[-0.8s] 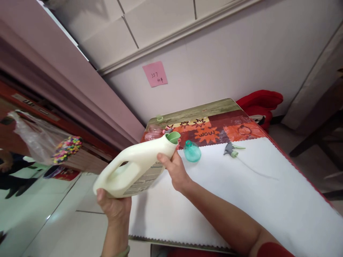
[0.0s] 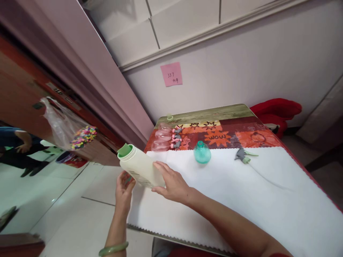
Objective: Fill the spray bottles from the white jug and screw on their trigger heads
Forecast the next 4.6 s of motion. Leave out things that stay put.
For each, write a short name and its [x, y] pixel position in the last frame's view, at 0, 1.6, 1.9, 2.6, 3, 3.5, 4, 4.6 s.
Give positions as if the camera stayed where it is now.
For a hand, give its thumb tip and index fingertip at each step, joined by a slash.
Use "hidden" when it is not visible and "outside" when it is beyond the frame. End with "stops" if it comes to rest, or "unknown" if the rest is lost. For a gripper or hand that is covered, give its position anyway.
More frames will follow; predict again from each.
white jug with green spout: [143, 168] [139, 169] [135, 169] stops
teal spray bottle: [202, 153] [202, 153] [202, 153] [202, 151] [196, 155] [189, 174] [187, 175] [187, 176]
grey and green trigger head: [243, 156] [243, 156] [243, 156] [242, 154] [240, 147] [252, 99] [212, 125] [195, 154]
left hand: [136, 178]/[129, 172] [122, 175]/[120, 176] [137, 183]/[107, 183] [213, 159]/[195, 147] [205, 166]/[189, 153] [183, 179]/[187, 171] [173, 172]/[187, 171] [173, 172]/[190, 173]
right hand: [152, 192]/[152, 164] [169, 201]/[170, 192] [163, 210]/[160, 193] [240, 159]/[247, 157] [238, 150]/[241, 152] [247, 107]/[239, 108] [204, 132]/[208, 128] [188, 161]/[190, 156]

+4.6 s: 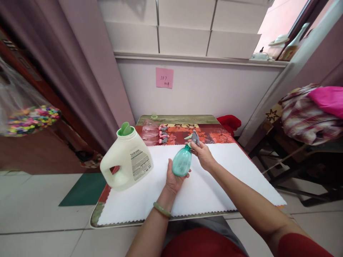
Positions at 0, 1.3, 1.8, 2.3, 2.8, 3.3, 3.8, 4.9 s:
teal spray bottle: [182, 161] [185, 161] [186, 161] [188, 162] [188, 162] [186, 166] [189, 163] [218, 135]
grey and green trigger head: [193, 138] [192, 138] [194, 138] [195, 138] [196, 138] [202, 142] [200, 138] [223, 122]
left hand: [170, 158]/[184, 159] [176, 159]/[184, 159] [188, 167]/[183, 159] [185, 165]/[186, 159] [186, 165]/[185, 158] [174, 159]/[193, 168] [183, 163]/[189, 161] [194, 166]/[189, 160]
right hand: [191, 142]/[189, 141] [190, 143]/[189, 143] [189, 144]/[192, 145] [195, 142]/[187, 144] [193, 146]/[190, 145] [194, 147]/[187, 146] [192, 144]/[187, 146] [214, 136]/[220, 129]

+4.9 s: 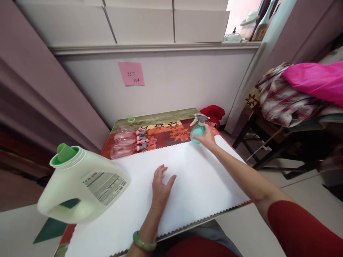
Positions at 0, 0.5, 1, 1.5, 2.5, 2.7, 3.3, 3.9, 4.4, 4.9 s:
teal spray bottle: [198, 133] [205, 125] stops
grey and green trigger head: [200, 119] [207, 113] stops
pink spray bottle: [123, 151] [123, 151] [123, 151] [121, 153] [147, 155] [160, 162] [176, 164] [177, 167] [179, 179] [154, 162]
grey and pink trigger head: [143, 146] [143, 146] [143, 146] [144, 147] [170, 139] [182, 144] [189, 145] [189, 143] [189, 141] [203, 131]
left hand: [174, 175]/[168, 169] [174, 175]/[171, 170] [170, 172]/[165, 168] [136, 149]/[139, 147] [165, 147]/[167, 146] [179, 153]/[180, 148] [181, 172]/[171, 157] [188, 175]/[174, 157] [174, 167]/[185, 170] [153, 160]/[148, 156]
right hand: [194, 135]/[200, 126] [202, 128]/[210, 119] [205, 131]/[216, 123] [186, 143]/[189, 140] [174, 149]/[172, 149] [179, 145]/[171, 148] [186, 141]/[186, 151] unknown

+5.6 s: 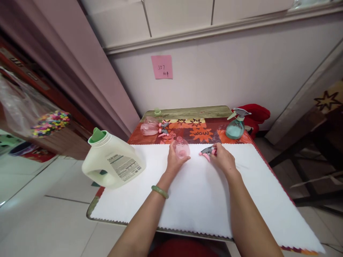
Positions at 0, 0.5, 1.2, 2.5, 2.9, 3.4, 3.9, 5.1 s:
white jug with green spout: [113, 161] [113, 161] [113, 161] [128, 168] [126, 166] [121, 162] [122, 157] [123, 153]
left hand: [189, 157]/[175, 142] [190, 162]/[174, 143] [96, 182]/[75, 184] [96, 176]/[65, 173] [122, 183]/[119, 171] [114, 176]/[110, 167] [117, 170]/[108, 158] [120, 165]/[107, 152]
right hand: [212, 154]/[213, 148] [219, 153]/[215, 147] [192, 151]/[191, 146] [150, 164]/[153, 153] [150, 164]/[153, 152] [153, 159]/[153, 150] [156, 156]/[157, 148] [159, 153]/[159, 149]

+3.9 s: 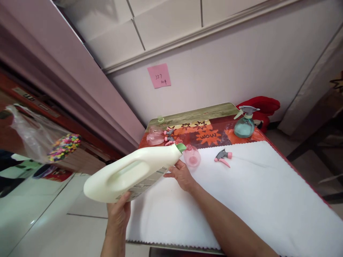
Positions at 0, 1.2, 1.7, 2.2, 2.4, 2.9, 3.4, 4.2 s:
left hand: [131, 189]/[120, 177] [133, 184]/[119, 171] stops

